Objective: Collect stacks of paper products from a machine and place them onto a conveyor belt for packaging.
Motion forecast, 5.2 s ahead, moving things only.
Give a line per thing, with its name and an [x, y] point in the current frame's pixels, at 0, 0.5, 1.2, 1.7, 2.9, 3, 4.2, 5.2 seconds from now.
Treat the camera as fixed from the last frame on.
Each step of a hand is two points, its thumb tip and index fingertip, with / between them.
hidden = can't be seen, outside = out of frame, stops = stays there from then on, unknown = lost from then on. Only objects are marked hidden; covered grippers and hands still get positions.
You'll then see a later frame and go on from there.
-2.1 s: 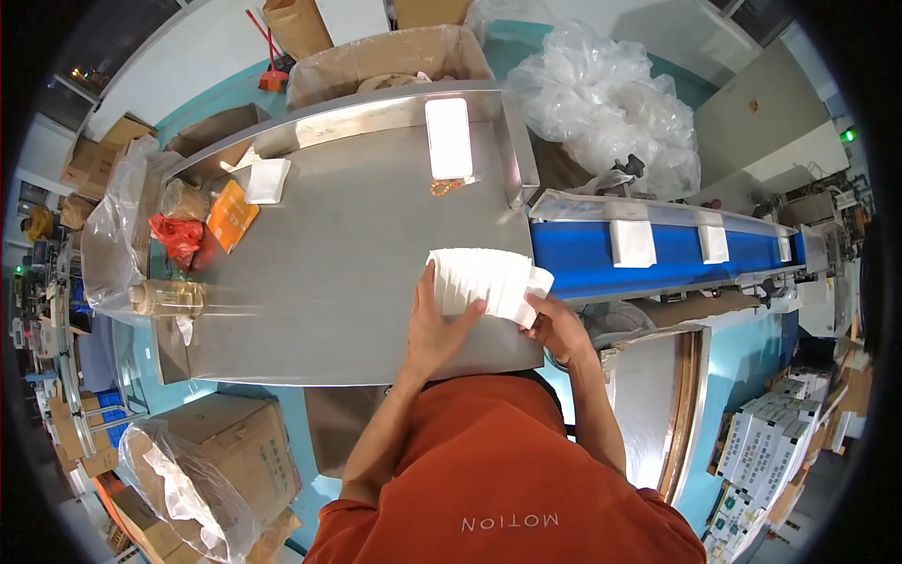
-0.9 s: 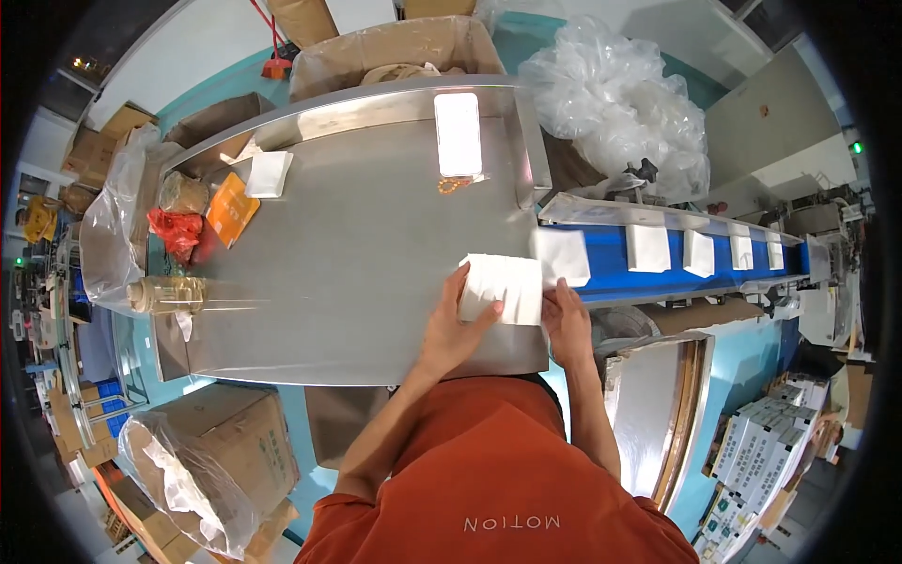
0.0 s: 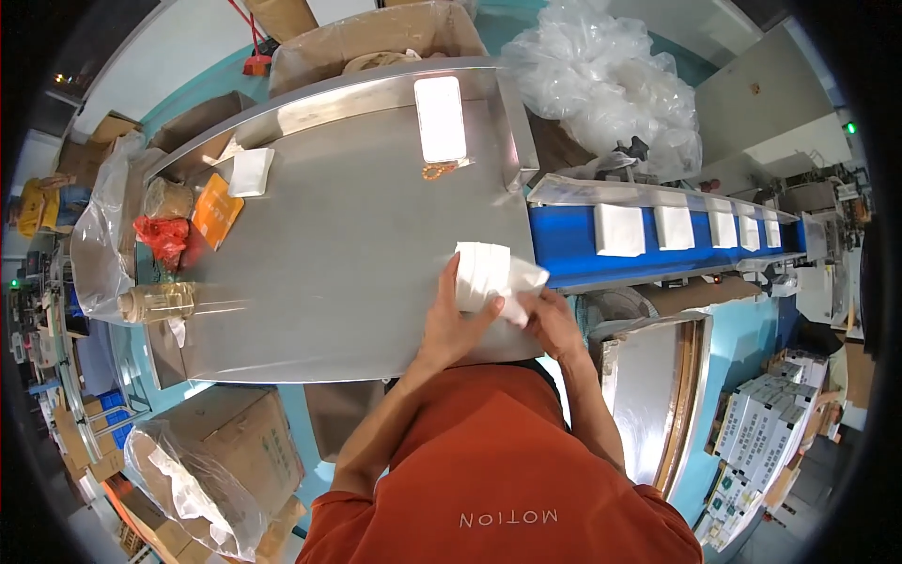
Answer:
stack of white folded napkins: [482, 276] [499, 276] [501, 277] [498, 278] [557, 252] [564, 251] hidden hidden
white folded napkin pack: [524, 288] [613, 230] [613, 230] [613, 230] hidden hidden hidden hidden
left hand: [495, 297]/[458, 256] [500, 294]/[469, 257] [506, 301]/[474, 260] [509, 305]/[474, 263] [493, 317]/[478, 274] [488, 315]/[474, 274] [468, 300]/[462, 266] [605, 549]/[635, 550]
right hand: [526, 288]/[516, 288] [515, 273]/[507, 273] [526, 282]/[512, 283] [515, 279]/[512, 272] [559, 264]/[551, 262] [570, 261]/[562, 260] [483, 387]/[488, 371] outside

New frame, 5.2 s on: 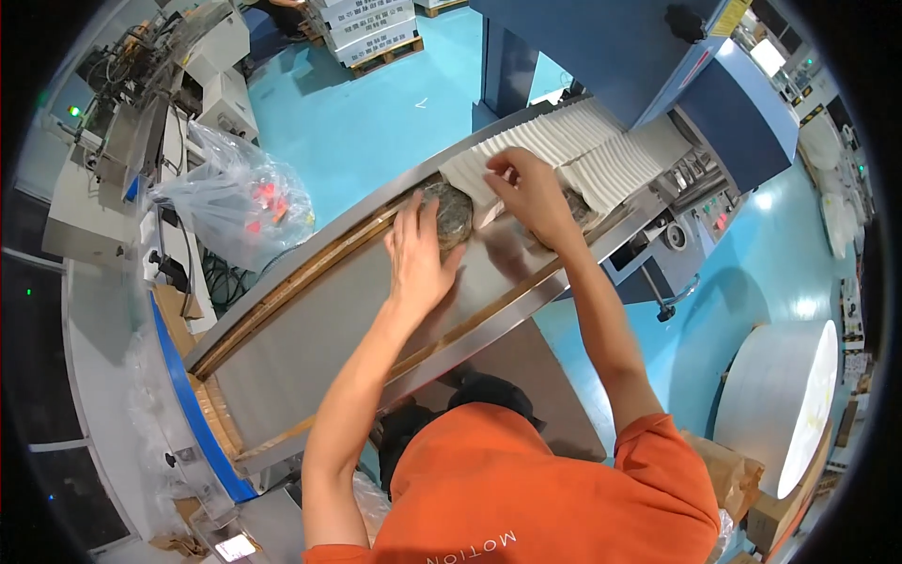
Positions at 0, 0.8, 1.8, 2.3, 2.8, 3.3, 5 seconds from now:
round tape-wrapped weight: [445, 213] [440, 272] stops
white folded napkin pack: [472, 180] [456, 200] [452, 204] [449, 204] [441, 208] [437, 208] [241, 466]
left hand: [463, 251]/[435, 201] [456, 189]/[436, 203] [453, 181]/[433, 200] [441, 182]/[427, 201] [436, 189]/[430, 199] [446, 187]/[430, 201] [249, 479]/[257, 470]
right hand: [492, 184]/[498, 172] [462, 183]/[470, 167] [473, 175]/[478, 165] [480, 175]/[477, 167] [451, 193]/[466, 173] [456, 195]/[466, 176] [511, 181]/[509, 162]

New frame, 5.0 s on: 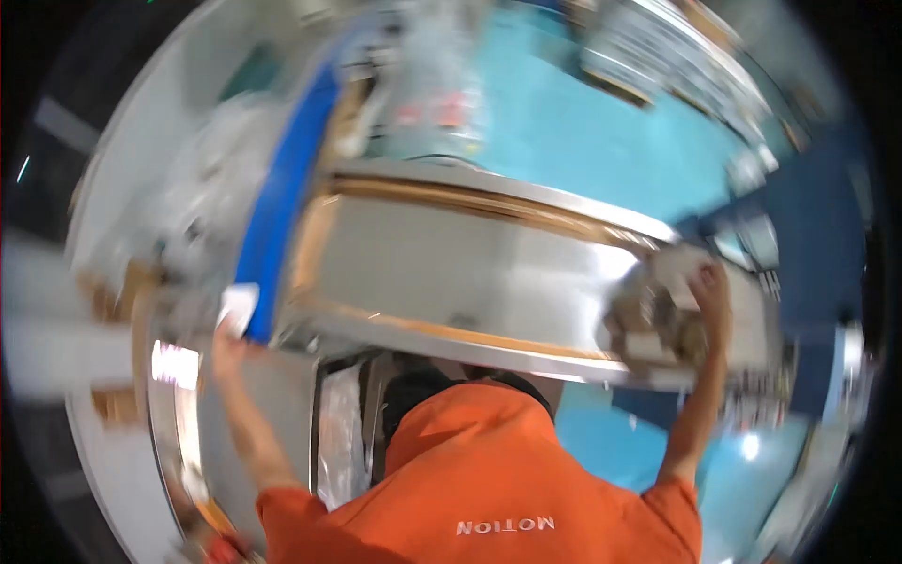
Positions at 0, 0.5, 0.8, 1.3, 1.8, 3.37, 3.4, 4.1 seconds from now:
white folded napkin pack: [237, 306] [299, 292] [299, 292] [299, 292] [299, 292] hidden hidden hidden
small bunch of white napkins: hidden [657, 258] [659, 260] [653, 258] [663, 260] [642, 254] [642, 254] [625, 259]
left hand: [230, 322]/[242, 318] [602, 257]/[600, 243] [664, 254]/[645, 258] [659, 252]/[643, 252] [659, 251]/[647, 253] [638, 235]/[622, 246] [638, 236]/[621, 246] [609, 234]/[603, 240]
right hand: [691, 280]/[697, 268] [674, 267]/[682, 253] [702, 273]/[703, 267] [698, 279]/[699, 273] [678, 275]/[688, 265] [665, 272]/[682, 261] stops

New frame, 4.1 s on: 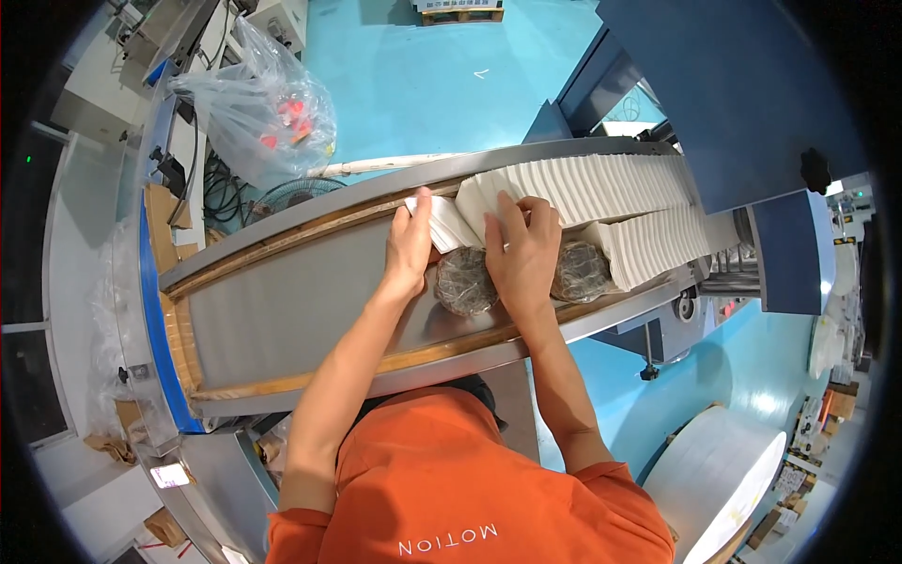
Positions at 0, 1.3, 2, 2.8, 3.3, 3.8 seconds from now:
round tape-wrapped weight: [465, 281] [465, 281] [450, 229] [429, 240] [429, 240] hidden
small bunch of white napkins: [448, 223] [500, 196] [377, 270] [189, 372] [175, 461] outside
left hand: [422, 202]/[430, 206] [457, 204]/[445, 202] [500, 215]/[477, 212] [162, 378]/[185, 369] [168, 478]/[175, 460] outside
right hand: [493, 219]/[506, 196] [518, 211]/[540, 190] [405, 291]/[405, 262] [164, 350]/[183, 353] [151, 436]/[171, 446] [227, 504]/[237, 501]

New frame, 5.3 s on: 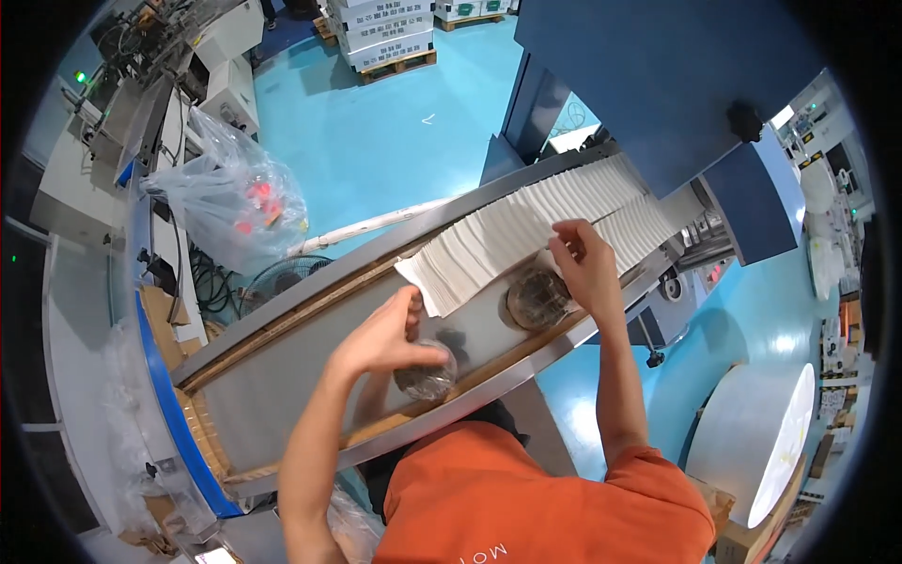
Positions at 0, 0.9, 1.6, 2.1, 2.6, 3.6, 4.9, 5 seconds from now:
stack of white folded napkins: [458, 264] [386, 296] [269, 562] [263, 554] [261, 559] [259, 557] [263, 542] [263, 540]
white folded napkin pack: hidden hidden hidden hidden [217, 524] [107, 465] stops
white folded napkin pack: hidden hidden hidden hidden hidden [237, 521] [136, 458] [136, 458]
left hand: [445, 360]/[424, 299] [369, 306]/[349, 301] outside outside [269, 561]/outside [268, 551]/outside [260, 547]/[262, 556] [260, 547]/[263, 558]
right hand: [557, 241]/[559, 231] [410, 263]/[417, 264] [259, 548]/[245, 532] [241, 533]/[256, 522] [230, 503]/[238, 504] [242, 516]/[249, 512] [250, 537]/[258, 524] [252, 533]/[261, 523]

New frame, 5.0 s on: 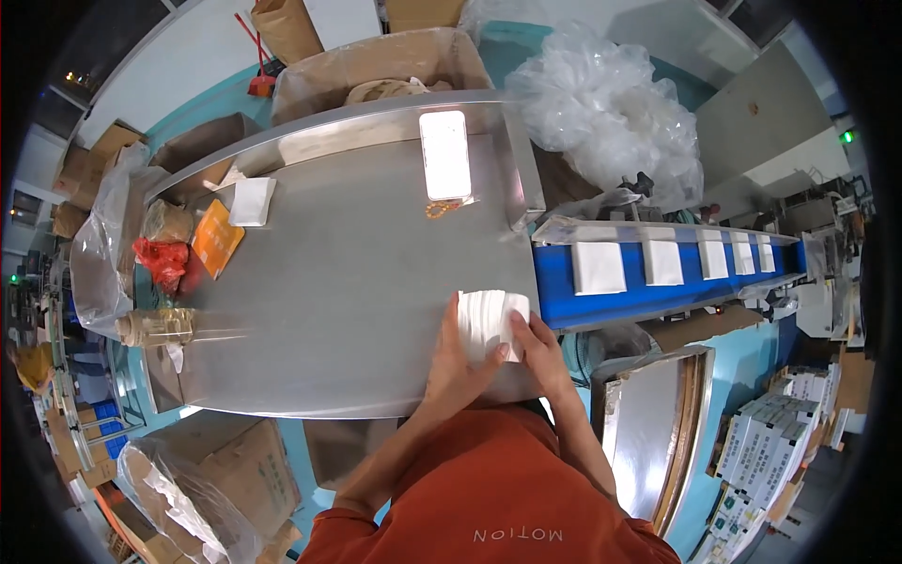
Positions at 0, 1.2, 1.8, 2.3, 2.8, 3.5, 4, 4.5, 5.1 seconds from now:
stack of white folded napkins: [492, 324] [492, 320] [504, 325] [566, 273] [566, 273] [566, 273] hidden hidden hidden
left hand: [503, 348]/[457, 298] [506, 344]/[475, 301] [510, 344]/[485, 300] [516, 362]/[500, 320] [553, 364]/[548, 337] [576, 453]/[571, 449] [563, 473]/[560, 471] [573, 500]/[573, 495] [555, 473]/[554, 467]
right hand: [514, 322]/[509, 321] [518, 327]/[510, 335] [536, 321]/[523, 324] [556, 309]/[542, 311] [524, 405]/[517, 401] [592, 454]/[588, 451] [588, 435]/[592, 438] [572, 438]/[580, 439] [571, 431]/[574, 428]

